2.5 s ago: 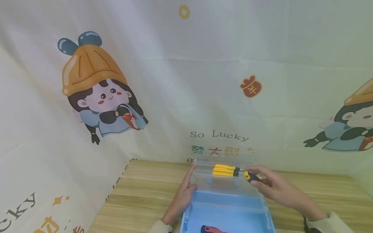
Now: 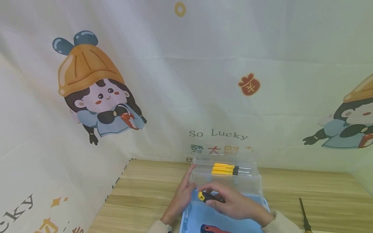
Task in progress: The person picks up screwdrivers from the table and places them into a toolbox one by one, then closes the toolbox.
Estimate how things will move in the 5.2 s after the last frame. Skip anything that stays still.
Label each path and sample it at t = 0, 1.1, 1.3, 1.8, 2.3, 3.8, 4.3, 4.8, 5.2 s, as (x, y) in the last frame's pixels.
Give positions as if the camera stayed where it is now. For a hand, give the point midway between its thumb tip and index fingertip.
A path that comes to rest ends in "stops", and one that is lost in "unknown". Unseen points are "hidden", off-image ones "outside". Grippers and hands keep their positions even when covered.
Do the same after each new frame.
black and yellow screwdriver: (212, 197) (212, 211) (212, 212) (211, 219) (212, 224) (212, 228) (212, 230) (211, 232) hidden
right hand: (197, 191) (197, 203) (197, 204) (198, 211) (199, 214) (202, 218) stops

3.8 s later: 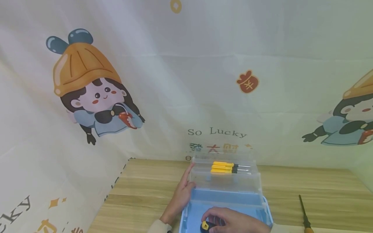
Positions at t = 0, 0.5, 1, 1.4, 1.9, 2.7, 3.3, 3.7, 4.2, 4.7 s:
right hand: (201, 217) (201, 218) (202, 219) (202, 219) (201, 220) (204, 218) (219, 210) (242, 200) (262, 194) (274, 191)

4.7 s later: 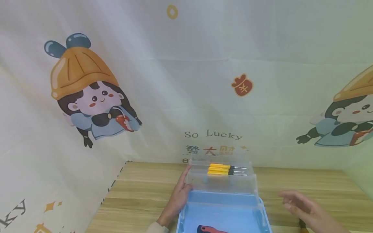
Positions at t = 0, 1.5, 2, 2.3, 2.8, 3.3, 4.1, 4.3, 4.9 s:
orange-handled screwdriver with black shaft: (302, 225) (302, 225) (299, 216) (299, 216) (300, 216) (300, 216) (301, 213) (302, 210) (301, 210)
right hand: (270, 192) (289, 204) (285, 209) (287, 209) (287, 208) (287, 207) (286, 205) (288, 202) (287, 201)

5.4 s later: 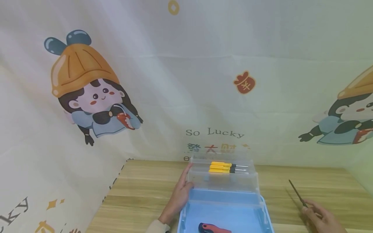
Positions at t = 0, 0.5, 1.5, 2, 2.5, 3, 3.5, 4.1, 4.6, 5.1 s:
orange-handled screwdriver with black shaft: (305, 206) (304, 204) (300, 196) (292, 193) (287, 191) (281, 189) (273, 188) (258, 190) (247, 194) (240, 197)
right hand: (290, 197) (289, 195) (284, 188) (276, 185) (270, 183) (265, 182) (258, 182) (245, 184) (235, 188) (228, 191)

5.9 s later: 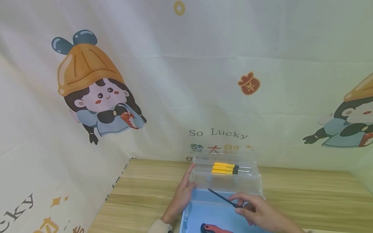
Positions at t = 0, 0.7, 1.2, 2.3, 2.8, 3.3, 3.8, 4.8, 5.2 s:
orange-handled screwdriver with black shaft: (236, 206) (229, 218) (227, 224) (226, 228) (226, 229) (226, 230) (226, 232) outside hidden
right hand: (224, 198) (219, 212) (218, 216) (216, 219) (217, 220) (218, 221) (217, 222) (218, 221) (217, 219)

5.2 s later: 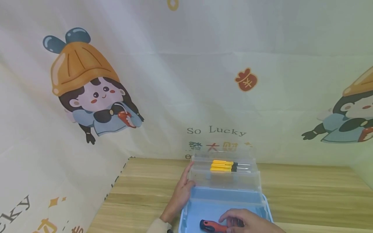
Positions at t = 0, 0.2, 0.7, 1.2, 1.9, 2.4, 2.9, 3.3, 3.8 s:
right hand: (216, 217) (217, 216) (228, 208) (244, 191) (254, 169) unknown

